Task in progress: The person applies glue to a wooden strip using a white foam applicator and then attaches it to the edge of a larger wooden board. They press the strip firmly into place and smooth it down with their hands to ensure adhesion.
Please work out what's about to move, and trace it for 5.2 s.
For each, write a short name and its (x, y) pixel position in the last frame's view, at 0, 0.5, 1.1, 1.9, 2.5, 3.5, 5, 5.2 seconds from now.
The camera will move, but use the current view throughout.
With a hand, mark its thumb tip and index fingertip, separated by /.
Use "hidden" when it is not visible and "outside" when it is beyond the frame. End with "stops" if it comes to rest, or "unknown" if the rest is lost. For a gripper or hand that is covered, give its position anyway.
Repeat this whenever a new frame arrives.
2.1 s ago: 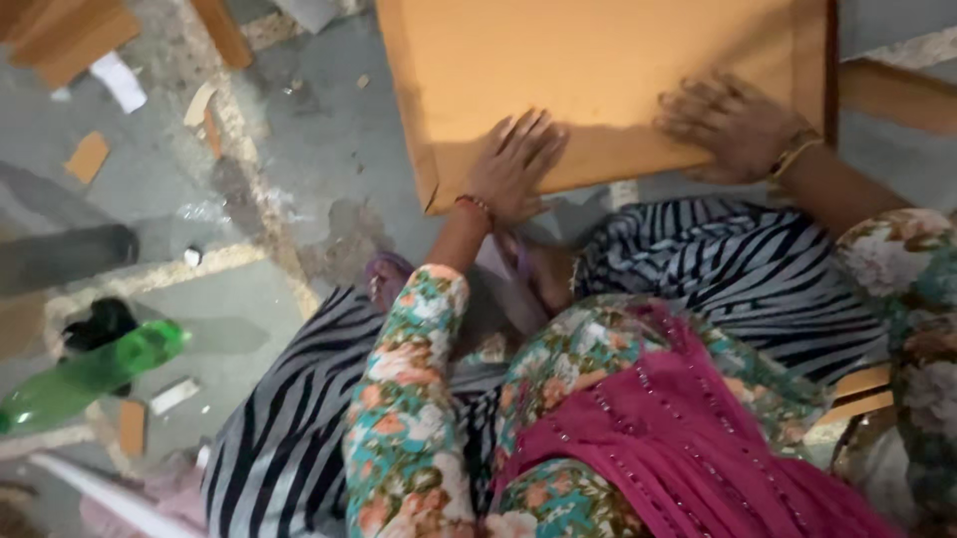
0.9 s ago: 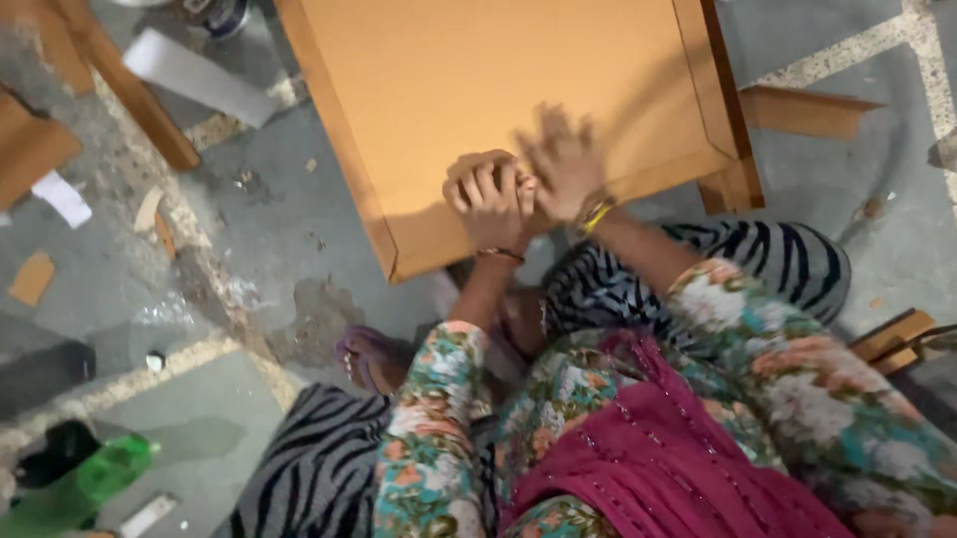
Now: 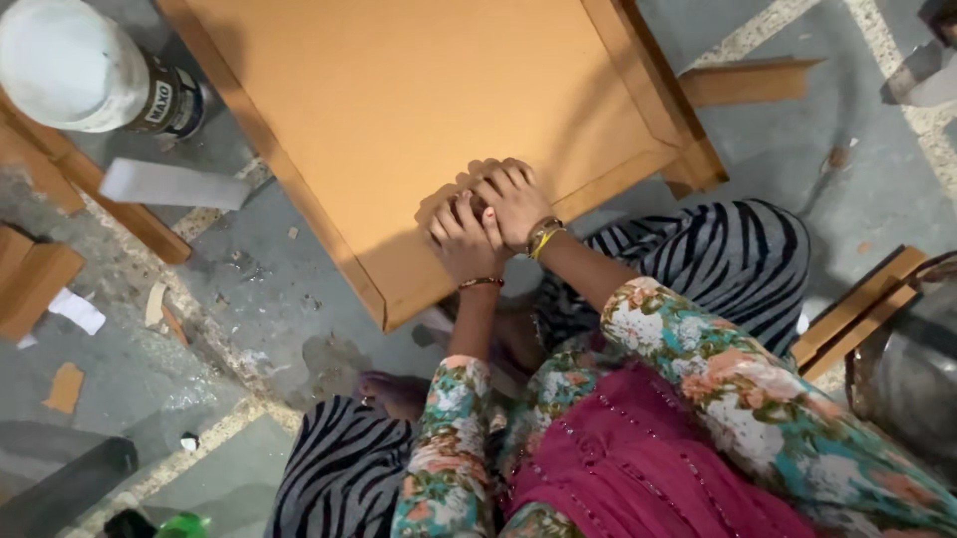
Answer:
tan edging strip: (532, 233) (535, 236) (536, 230) (520, 249) (518, 233) (513, 226) (495, 226) (493, 212)
left hand: (490, 204)/(463, 189) (504, 213)/(470, 192) (508, 210)/(475, 183) (495, 217)/(459, 202) (474, 203)/(452, 189) (409, 222)/(379, 214) (449, 193)/(427, 183) (439, 180)/(415, 168)
right hand: (485, 213)/(476, 183) (584, 137)/(589, 113) (583, 134)/(594, 113) (508, 185)/(508, 150) (488, 177)/(488, 147) (624, 92)/(636, 78) (446, 194)/(441, 173) (440, 184)/(432, 161)

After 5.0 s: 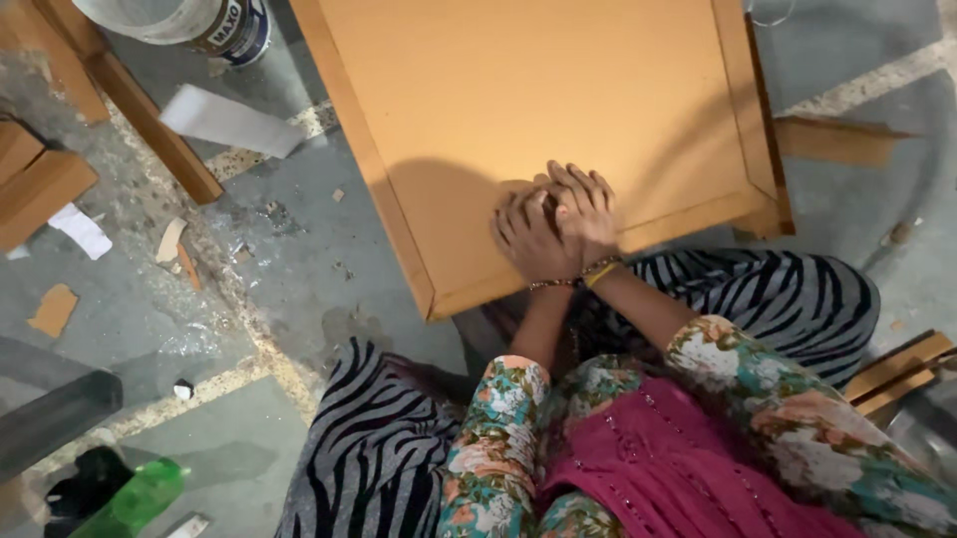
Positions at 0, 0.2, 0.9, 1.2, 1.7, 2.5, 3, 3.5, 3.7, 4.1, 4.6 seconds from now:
tan edging strip: (601, 248) (601, 233) (611, 250) (603, 244) (607, 237) (575, 255) (581, 234) (619, 240) (624, 227) (627, 222) (617, 217)
left hand: (565, 206)/(540, 190) (560, 192)/(533, 173) (511, 222)/(477, 202) (509, 222)/(475, 205) (529, 219)/(482, 195) (528, 214)/(497, 182) (537, 197)/(502, 165) (557, 216)/(525, 186) (563, 207)/(527, 177) (568, 194)/(542, 159) (567, 186)/(531, 151)
right hand: (556, 204)/(551, 181) (551, 193)/(545, 167) (737, 132)/(791, 104) (723, 132)/(765, 119) (710, 135)/(765, 92) (522, 214)/(515, 174) (534, 198)/(523, 157) (726, 111)/(750, 71) (737, 90)/(763, 50) (752, 103)/(778, 77) (709, 122)/(715, 134)

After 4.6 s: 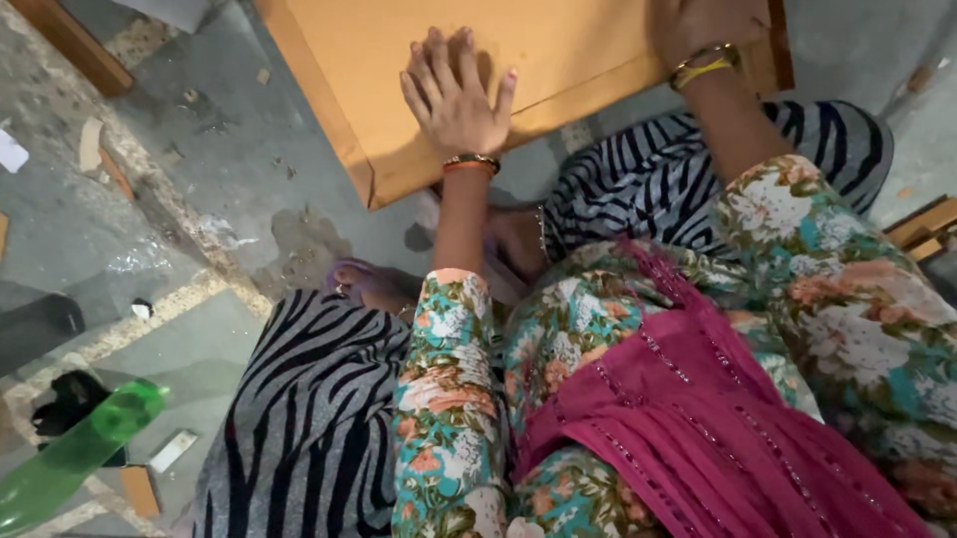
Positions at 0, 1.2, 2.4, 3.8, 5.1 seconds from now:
tan edging strip: (568, 108) (554, 97) (550, 112) (529, 111) (521, 110)
left hand: (506, 71)/(466, 34) (512, 65)/(463, 32) (398, 116)/(368, 104) (380, 168)/(377, 179) (468, 112)/(473, 109)
right hand: outside/(674, 6) (506, 67)/(492, 18) outside (649, 44)/(646, 46) (546, 81)/(533, 84)

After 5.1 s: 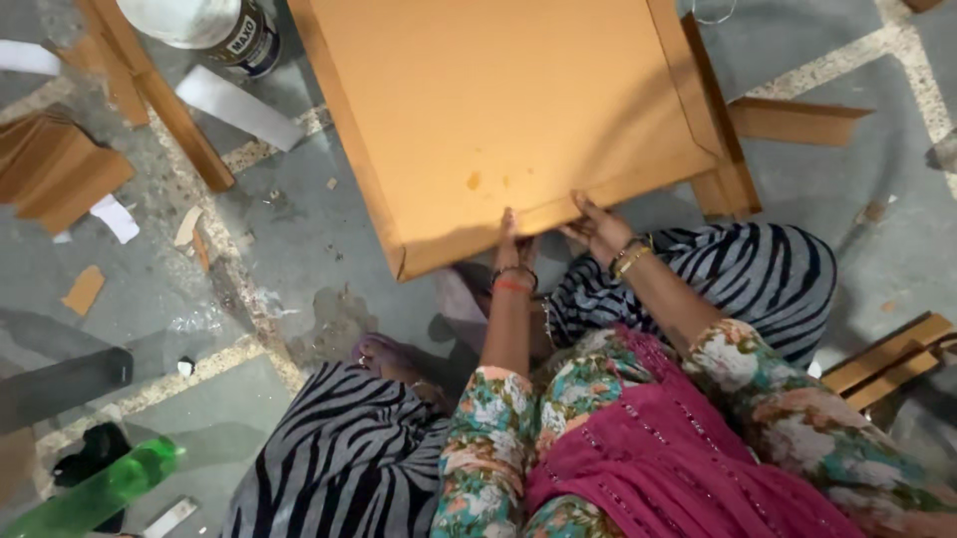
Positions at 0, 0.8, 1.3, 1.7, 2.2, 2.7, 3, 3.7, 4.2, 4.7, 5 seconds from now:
tan edging strip: (556, 214) (566, 203) (559, 197) (562, 184) (553, 198) (558, 194) (564, 197) (560, 197) (561, 197) (555, 211) (558, 202)
left hand: (509, 212)/(512, 208) (400, 244)/(406, 228) (412, 234)/(418, 232) (493, 192)/(497, 191) (510, 199)/(514, 203) (494, 184)/(505, 190) (490, 194)/(504, 205) (493, 193)/(505, 208) (488, 194)/(498, 204) (428, 229)/(434, 243) (430, 223)/(437, 234)
right hand: (582, 194)/(568, 193) (686, 140)/(668, 151) (674, 141)/(657, 149) (599, 164)/(589, 169) (591, 175)/(579, 174) (599, 161)/(589, 160) (610, 161)/(599, 161) (605, 160)/(596, 164) (610, 160)/(602, 161) (683, 145)/(669, 154) (686, 143)/(672, 148)

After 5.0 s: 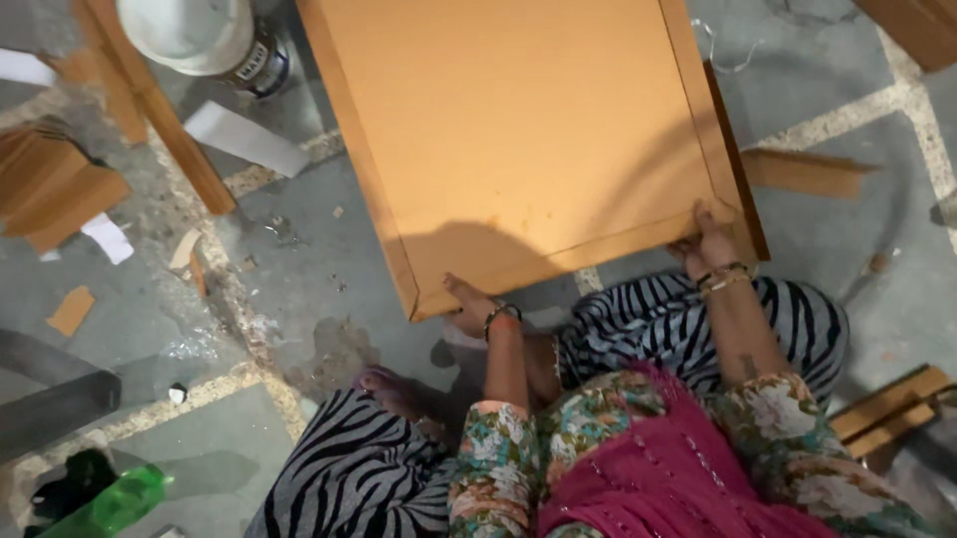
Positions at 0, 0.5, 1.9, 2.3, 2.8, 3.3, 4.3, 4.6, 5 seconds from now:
left hand: (445, 278)/(450, 286) (448, 276)/(455, 280) (497, 261)/(492, 263) (444, 288)/(445, 287) (441, 295)/(446, 299) (430, 295)/(448, 298) (475, 272)/(475, 274) (443, 274)/(440, 279) (424, 282)/(420, 284)
right hand: (702, 203)/(686, 205) (672, 206)/(662, 203) (609, 230)/(589, 236) (695, 206)/(682, 214) (692, 208)/(684, 214) (668, 210)/(657, 212) (589, 241)/(577, 244) (631, 204)/(610, 213) (688, 189)/(664, 194)

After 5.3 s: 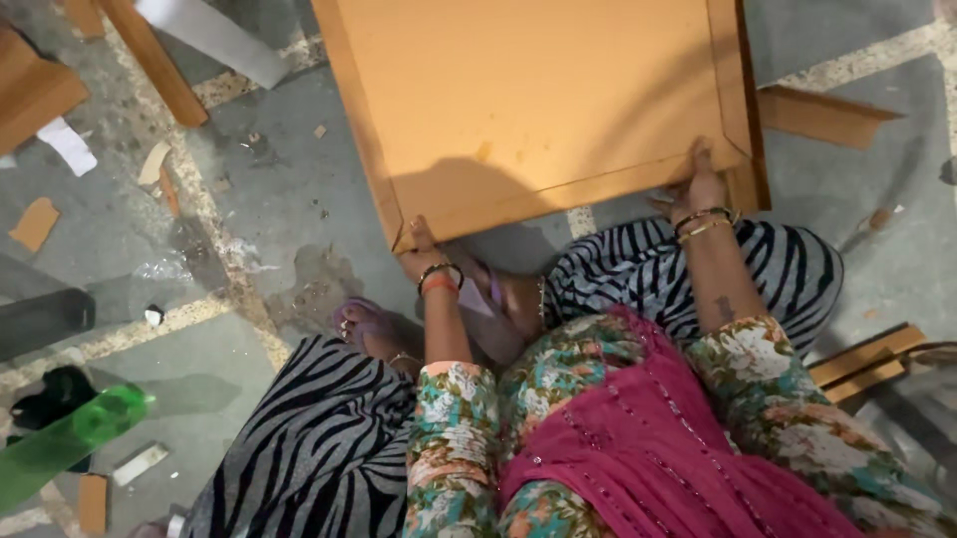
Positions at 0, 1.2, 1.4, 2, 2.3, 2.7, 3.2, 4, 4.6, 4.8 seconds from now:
tan edging strip: (571, 194) (585, 203) (587, 195) (579, 197) (576, 212) (566, 220) (562, 188) (577, 219) (562, 188) (563, 198)
left hand: (415, 221)/(413, 219) (548, 202)/(549, 206) (550, 197)/(550, 199) (439, 204)/(455, 209) (427, 227)/(449, 223) (412, 238)/(457, 244) (486, 186)/(494, 188) (544, 214)/(545, 211) (471, 200)/(465, 196) (463, 204)/(454, 200)
right hand: (705, 141)/(688, 151) (627, 178)/(607, 172) (629, 172)/(607, 167) (723, 145)/(689, 151) (735, 153)/(713, 159) (725, 167)/(699, 161) (618, 152)/(594, 163) (612, 199)/(601, 189) (649, 147)/(638, 157) (669, 148)/(659, 153)

